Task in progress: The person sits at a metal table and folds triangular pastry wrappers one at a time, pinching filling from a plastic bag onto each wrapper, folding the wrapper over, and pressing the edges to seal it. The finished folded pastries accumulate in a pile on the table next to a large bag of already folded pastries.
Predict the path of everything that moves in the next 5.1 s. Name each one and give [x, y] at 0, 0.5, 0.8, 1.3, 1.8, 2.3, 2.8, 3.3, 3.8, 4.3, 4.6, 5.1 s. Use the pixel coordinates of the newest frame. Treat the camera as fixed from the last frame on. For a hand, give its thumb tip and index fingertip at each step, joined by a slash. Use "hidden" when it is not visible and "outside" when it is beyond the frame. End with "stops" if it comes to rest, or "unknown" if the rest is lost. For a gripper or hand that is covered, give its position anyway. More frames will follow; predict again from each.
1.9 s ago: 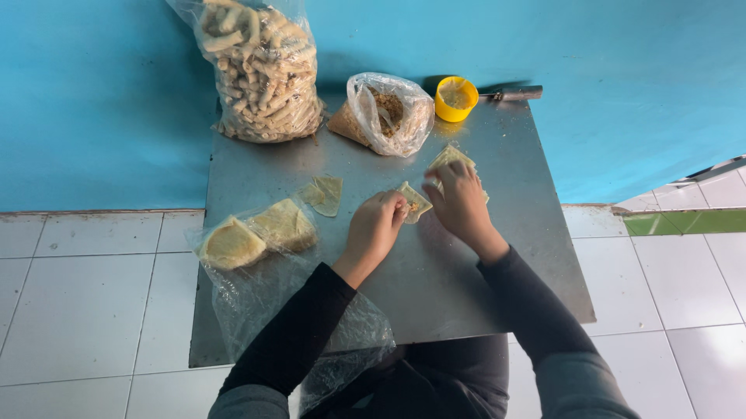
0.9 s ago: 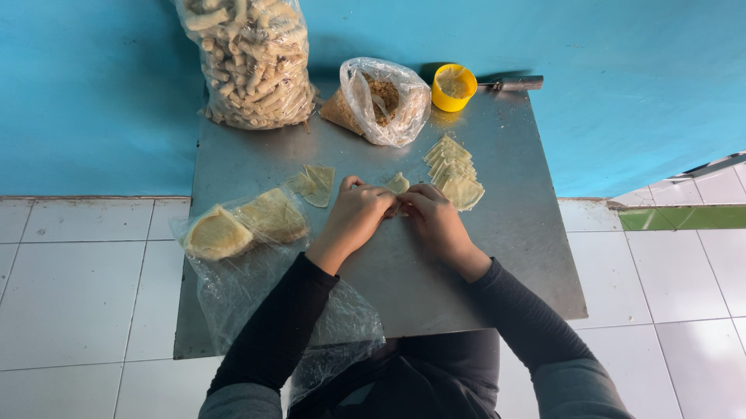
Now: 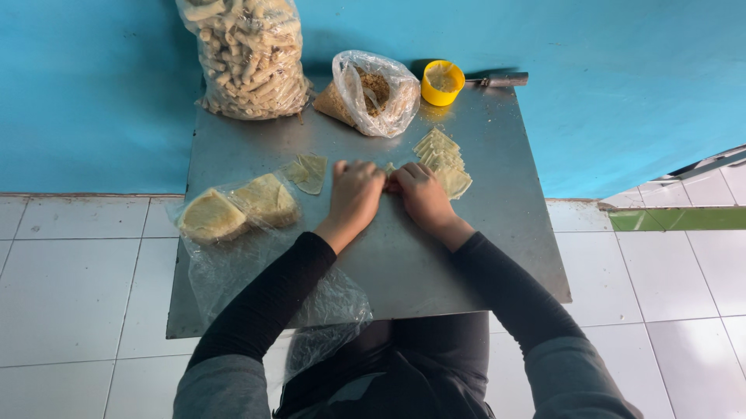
triangular pastry wrapper: [389, 178] [387, 182] [386, 178] [389, 173] [389, 161] hidden hidden hidden hidden hidden hidden hidden
triangular pastry wrapper: hidden hidden hidden hidden hidden [439, 185] [445, 184] [453, 181] [459, 179] [459, 179] [459, 179] [452, 177]
left hand: [383, 180]/[380, 180] [389, 190]/[382, 187] [385, 182]/[375, 180] [379, 178]/[382, 177] [379, 148]/[377, 137] [373, 83]/[368, 77] [336, 8]/outside [435, 195]/[432, 194] [425, 193]/[433, 192] [428, 193]/[435, 191] [434, 186]/[436, 187] [431, 177]/[431, 176]
right hand: [394, 186]/[394, 180] [392, 186]/[397, 180] [393, 176]/[400, 173] [397, 179]/[399, 173] [390, 154]/[400, 141] [447, 154]/[450, 149] [453, 185]/[450, 181] [474, 180]/[474, 179] [488, 176]/[488, 174] [488, 174]/[489, 174] [482, 163]/[484, 166] [459, 185]/[463, 172]

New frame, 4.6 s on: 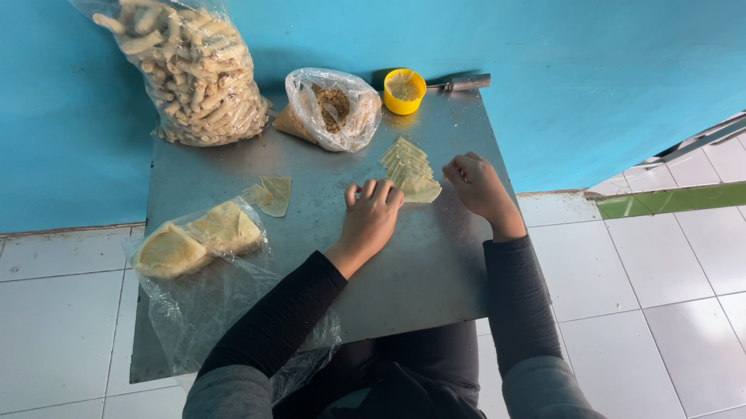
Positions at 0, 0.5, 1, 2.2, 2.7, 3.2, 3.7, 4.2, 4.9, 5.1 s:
triangular pastry wrapper: hidden hidden hidden [419, 180] [410, 179] [365, 211] stops
triangular pastry wrapper: [421, 190] [412, 190] [422, 176] [464, 151] [471, 154] [407, 203] stops
small clear plastic spoon: hidden hidden hidden hidden hidden hidden [328, 105] [340, 109] [371, 193] [367, 205]
left hand: [395, 201]/[397, 201] [390, 192]/[390, 191] [393, 198]/[390, 187] [397, 181]/[403, 174] [401, 160]/[397, 157] [341, 203]/[335, 200] [343, 213]/[332, 203] [338, 220]/[328, 205] [338, 214]/[329, 200] [340, 214]/[331, 201]
right hand: [443, 172]/[446, 175] [419, 198]/[422, 185] [432, 169]/[434, 167] [474, 144]/[473, 142] [474, 146]/[472, 142] [395, 176]/[397, 158] [328, 115]/[324, 104] [357, 92]/[349, 94] [415, 180]/[403, 183] [408, 197]/[398, 198]

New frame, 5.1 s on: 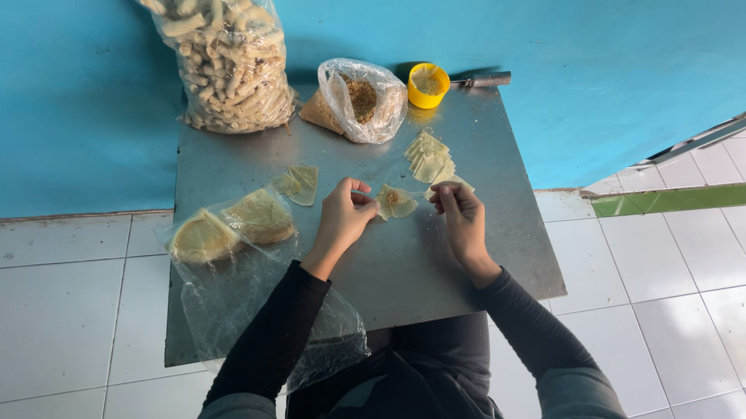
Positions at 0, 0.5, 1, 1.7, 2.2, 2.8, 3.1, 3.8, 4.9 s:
small clear plastic spoon: [394, 197] [390, 210] [407, 172] [363, 94] stops
left hand: [375, 204]/[366, 191] [376, 199]/[366, 189] [379, 202]/[373, 191] [391, 207]/[384, 198] stops
right hand: [444, 189]/[433, 190] [418, 227]/[413, 220] [448, 179]/[442, 180] [416, 199]/[417, 188] [407, 205]/[411, 196] [401, 220]/[394, 205] [393, 204]/[395, 201] [397, 201]/[401, 197] [399, 203]/[402, 194]

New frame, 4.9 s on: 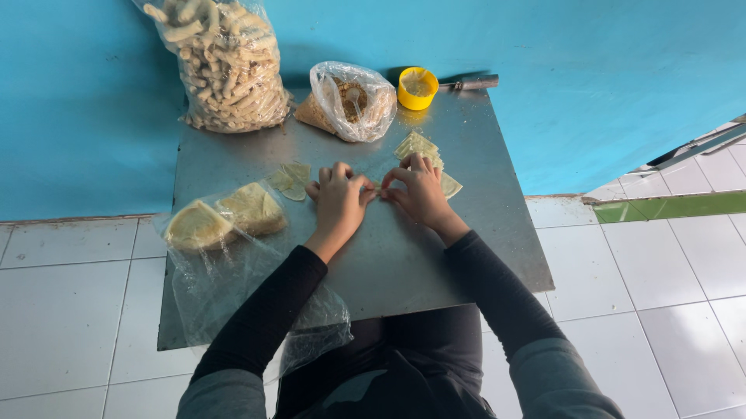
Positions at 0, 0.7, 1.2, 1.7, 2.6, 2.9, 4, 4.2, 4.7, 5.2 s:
triangular pastry wrapper: [378, 191] [376, 176] hidden hidden hidden hidden hidden hidden hidden hidden
triangular pastry wrapper: [449, 185] [449, 185] [413, 176] [397, 191] stops
small clear plastic spoon: [353, 94] [353, 94] [353, 94] [353, 94] [353, 102] [358, 96] [391, 190] [393, 194] [403, 195] [362, 90]
left hand: [374, 196]/[369, 191] [377, 170]/[364, 169] unknown
right hand: [384, 195]/[386, 186] [400, 166]/[407, 159] [411, 189]/[414, 186] [382, 133]/[375, 113] [377, 85]/[375, 85] [384, 80]/[380, 82] [443, 175]/[433, 179] [442, 182]/[433, 183] [449, 197]/[443, 197] [394, 112]/[390, 103]

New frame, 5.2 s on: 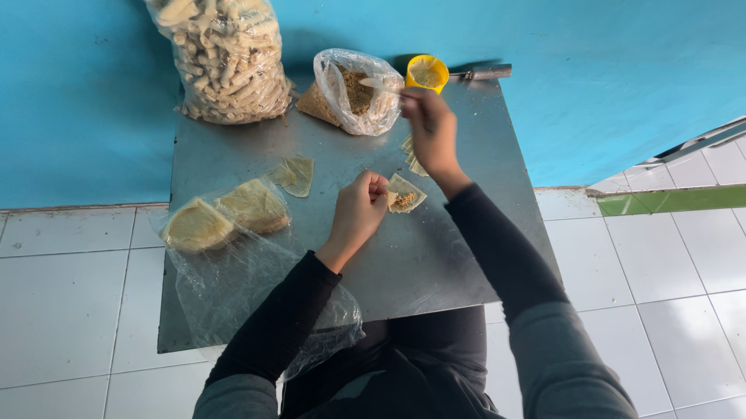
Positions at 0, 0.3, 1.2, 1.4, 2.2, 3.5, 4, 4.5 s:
triangular pastry wrapper: [403, 196] [403, 194] [400, 187] [398, 188] [398, 198] [396, 176] hidden hidden
small clear plastic spoon: [372, 83] [353, 96] hidden hidden hidden hidden hidden hidden
left hand: [384, 193]/[383, 183] [394, 195]/[386, 184] [392, 196]/[390, 187] [392, 196]/[390, 187] [396, 194]/[387, 187] [381, 157]/[378, 148] [385, 119]/[377, 116] outside
right hand: [406, 107]/[401, 97] [404, 149]/[408, 138] [409, 201]/[405, 189] [411, 203]/[404, 190] [401, 194]/[407, 187] [396, 163]/[406, 153] [432, 153]/[436, 144] [444, 172]/[443, 156]

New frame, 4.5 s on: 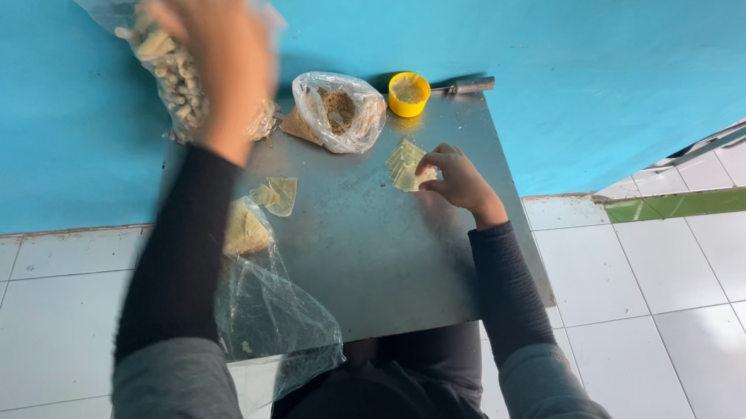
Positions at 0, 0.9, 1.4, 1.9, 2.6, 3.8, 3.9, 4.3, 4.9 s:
triangular pastry wrapper: [413, 177] [420, 167] [405, 179] [408, 168] [414, 179] [358, 177] [379, 181] [370, 179] [367, 196]
left hand: [259, 6]/outside [397, 182]/[393, 175] [385, 176]/[382, 172] [401, 178]/[393, 163] [410, 181]/[403, 179] [355, 177]/[348, 170] [369, 182]/[365, 176] [365, 182]/[353, 173] [353, 191]/[347, 187]
right hand: [420, 189]/[418, 172] [431, 149]/[430, 152] [420, 156]/[423, 159] [417, 186]/[426, 182] [440, 160]/[435, 155] [382, 179]/[388, 183] [386, 170]/[379, 183] [385, 178]/[380, 172] [382, 193]/[380, 187]

